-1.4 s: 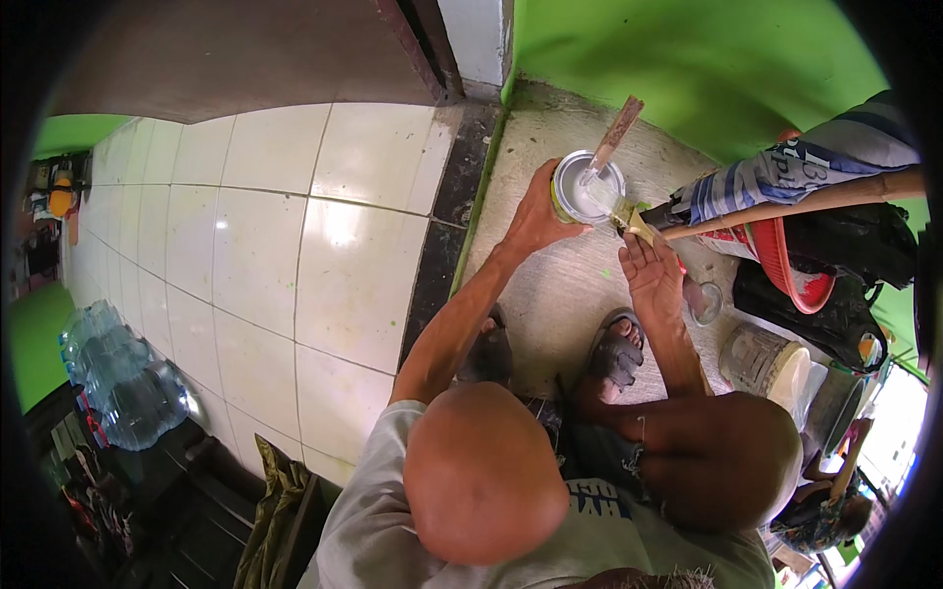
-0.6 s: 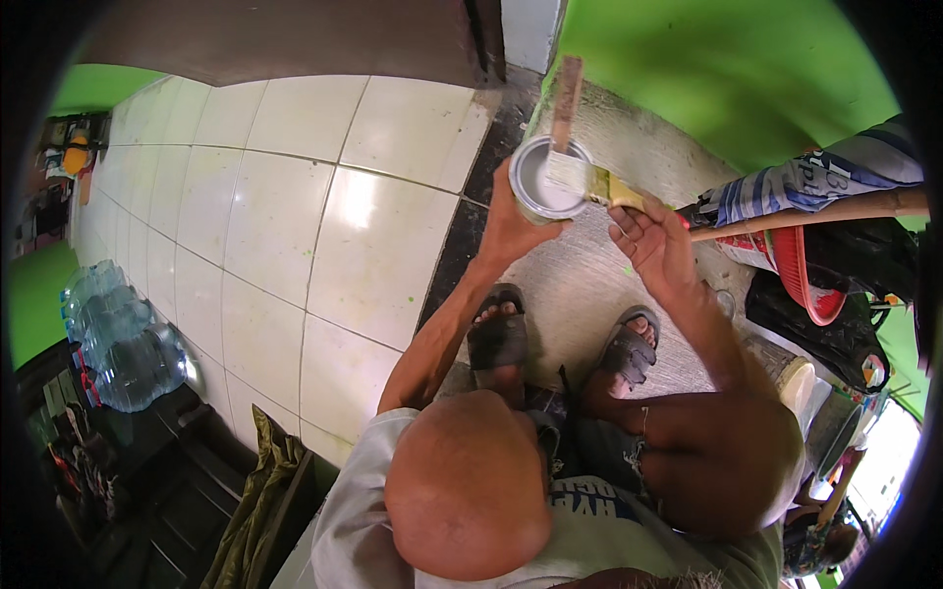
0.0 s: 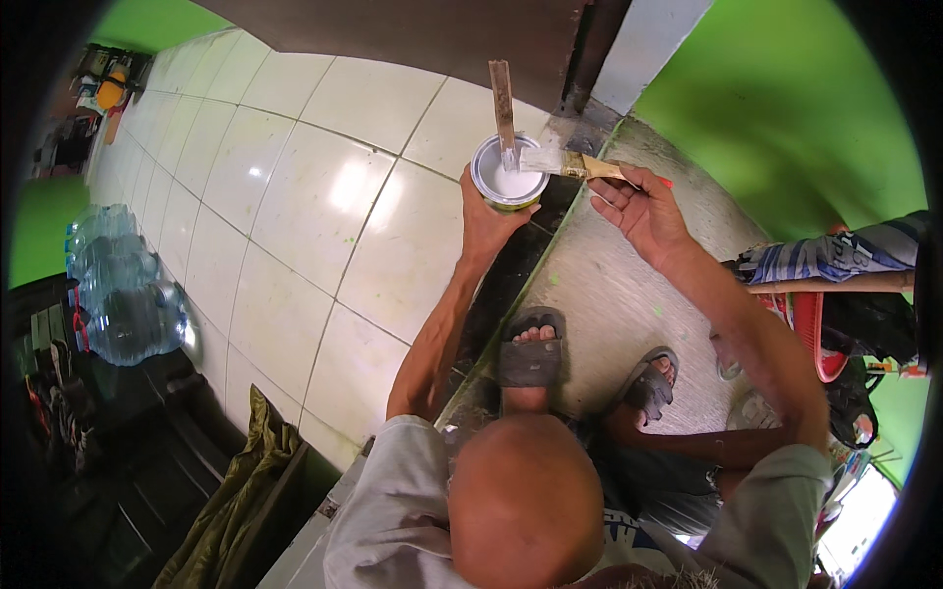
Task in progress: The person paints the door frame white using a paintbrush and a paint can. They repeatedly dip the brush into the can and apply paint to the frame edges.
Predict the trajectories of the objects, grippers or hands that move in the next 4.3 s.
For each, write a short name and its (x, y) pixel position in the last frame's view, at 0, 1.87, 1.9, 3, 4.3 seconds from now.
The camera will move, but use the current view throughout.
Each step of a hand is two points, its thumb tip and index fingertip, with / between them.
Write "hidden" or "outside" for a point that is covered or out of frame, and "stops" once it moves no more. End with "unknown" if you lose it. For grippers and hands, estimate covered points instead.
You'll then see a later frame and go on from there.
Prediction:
yellow-green can of white paint: (510, 172) (573, 183) stops
paintbrush with red-tipped wooden handle: (589, 166) (642, 120) (642, 119) (675, 98) (665, 116)
left hand: (541, 205)/(485, 154) (432, 314)/(434, 256) (431, 315)/(433, 257) (445, 306)/(445, 251) (444, 307)/(450, 252)
right hand: (627, 165)/(612, 165) (643, 140)/(642, 125) (643, 140)/(641, 125) (680, 117)/(673, 100) (671, 135)/(665, 118)

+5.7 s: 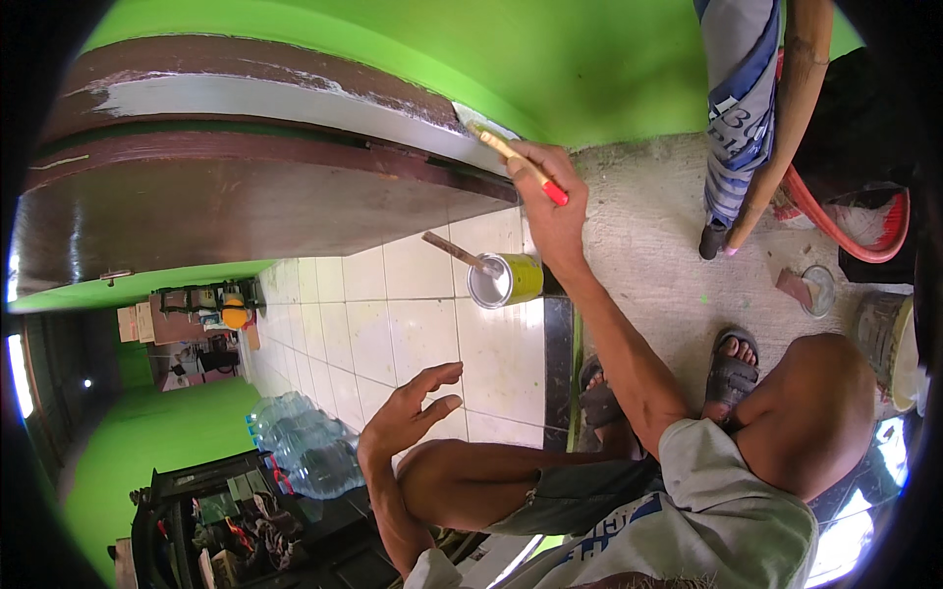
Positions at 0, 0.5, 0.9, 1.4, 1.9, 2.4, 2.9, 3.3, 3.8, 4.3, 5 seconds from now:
paintbrush with red-tipped wooden handle: (516, 159) (518, 175) (532, 181) (543, 167) (541, 194) (561, 186) (558, 182) (551, 198) (539, 195) (571, 194) (586, 151)
right hand: (516, 166)/(513, 151) (526, 188)/(520, 169) (544, 196)/(538, 178) (555, 176)/(546, 163) (552, 204)/(545, 190) (572, 201)/(565, 186) (566, 191)/(560, 176) (558, 208)/(551, 193) (546, 200)/(538, 183) (581, 199)/(573, 188) (596, 155)/(592, 147)

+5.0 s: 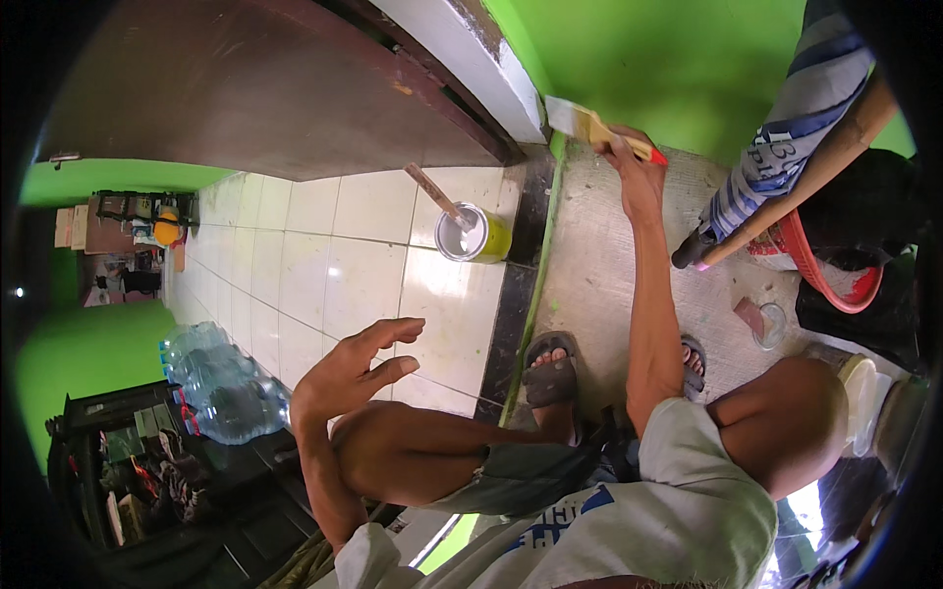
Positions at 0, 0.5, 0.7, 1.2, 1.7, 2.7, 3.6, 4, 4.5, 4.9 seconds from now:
paintbrush with red-tipped wooden handle: (601, 133) (578, 122) (567, 91) (570, 125) (572, 145) (593, 170) (573, 159) (565, 159) (577, 159) (573, 166)
right hand: (611, 139)/(608, 131) (584, 113)/(581, 114) (587, 89)/(580, 85) (578, 119)/(572, 116) (582, 140)/(580, 137) (616, 196)/(605, 179) (582, 183)/(579, 167) (573, 173)/(568, 160) (587, 176)/(581, 163) (584, 182)/(579, 169)

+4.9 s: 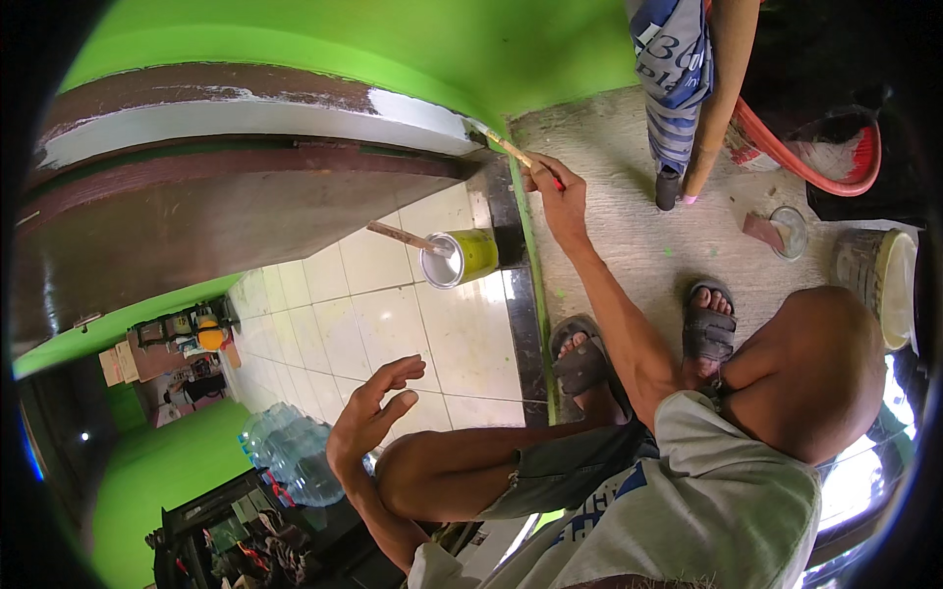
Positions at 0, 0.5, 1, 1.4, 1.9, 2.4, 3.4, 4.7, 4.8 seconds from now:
paintbrush with red-tipped wooden handle: (519, 156) (512, 154) (509, 167) (513, 161) (502, 161) (503, 152) (532, 143) (537, 133) (533, 126)
right hand: (534, 167)/(527, 156) (524, 165)/(516, 156) (530, 178)/(521, 168) (532, 174)/(524, 162) (519, 186)/(510, 171) (518, 168)/(510, 157) (550, 144)/(536, 141) (560, 110)/(554, 125) (550, 100)/(548, 116)

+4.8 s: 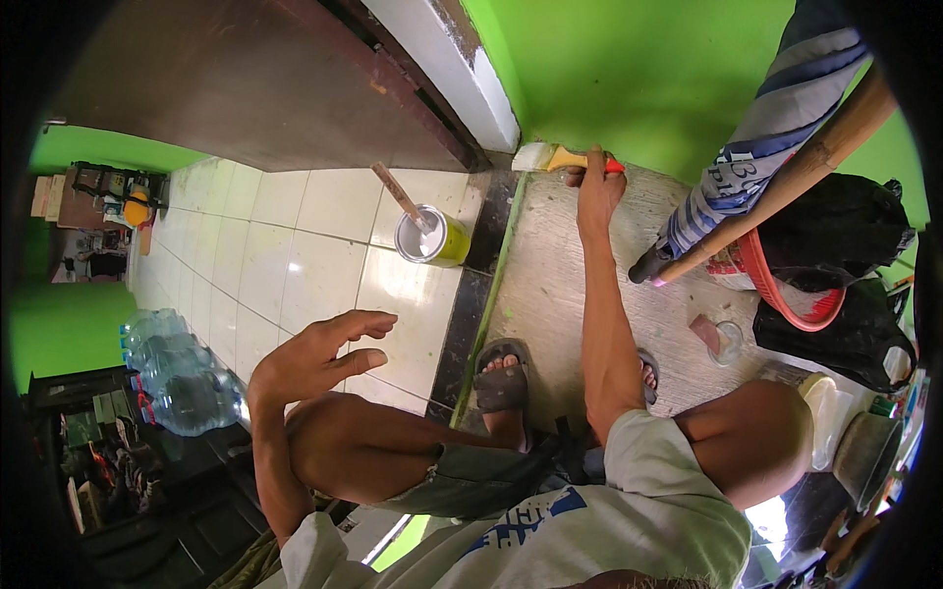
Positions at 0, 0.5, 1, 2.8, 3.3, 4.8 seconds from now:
paintbrush with red-tipped wooden handle: (566, 159) (559, 139) (553, 137) (535, 29) (395, 212) (476, 215)
left hand: (381, 360)/(393, 318) (376, 362)/(387, 323) (378, 361)/(386, 320) (391, 369)/(394, 325) (424, 401)/(426, 361) (425, 397)/(431, 351)
right hand: (594, 147)/(582, 159) (578, 121)/(571, 131) (579, 121)/(571, 127) (595, 34)/(576, 36) (382, 218)/(405, 201) (504, 194)/(496, 215)

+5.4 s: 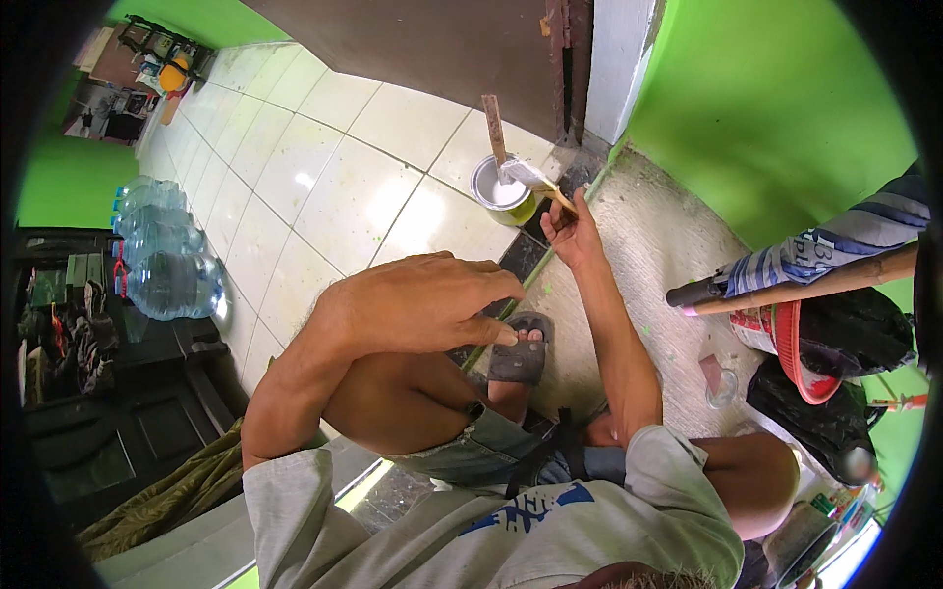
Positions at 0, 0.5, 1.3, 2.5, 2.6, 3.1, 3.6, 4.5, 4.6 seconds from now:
paintbrush with red-tipped wooden handle: (548, 188) (637, 114) (722, 90) (686, 1) (691, 5) (675, 36) (673, 60) (666, 92) (666, 94)
left hand: (509, 342)/(513, 297) (495, 325)/(500, 287) (484, 316)/(488, 277) (458, 283)/(461, 259) (458, 283)/(461, 258) (458, 285)/(463, 259) stops
right hand: (582, 188)/(561, 197) (668, 150)/(659, 126) (717, 88)/(718, 71) (650, 24)/outside (655, 27)/outside (650, 58)/(693, 34) (654, 78)/(688, 54) (647, 112)/(680, 86) (648, 114)/(680, 88)

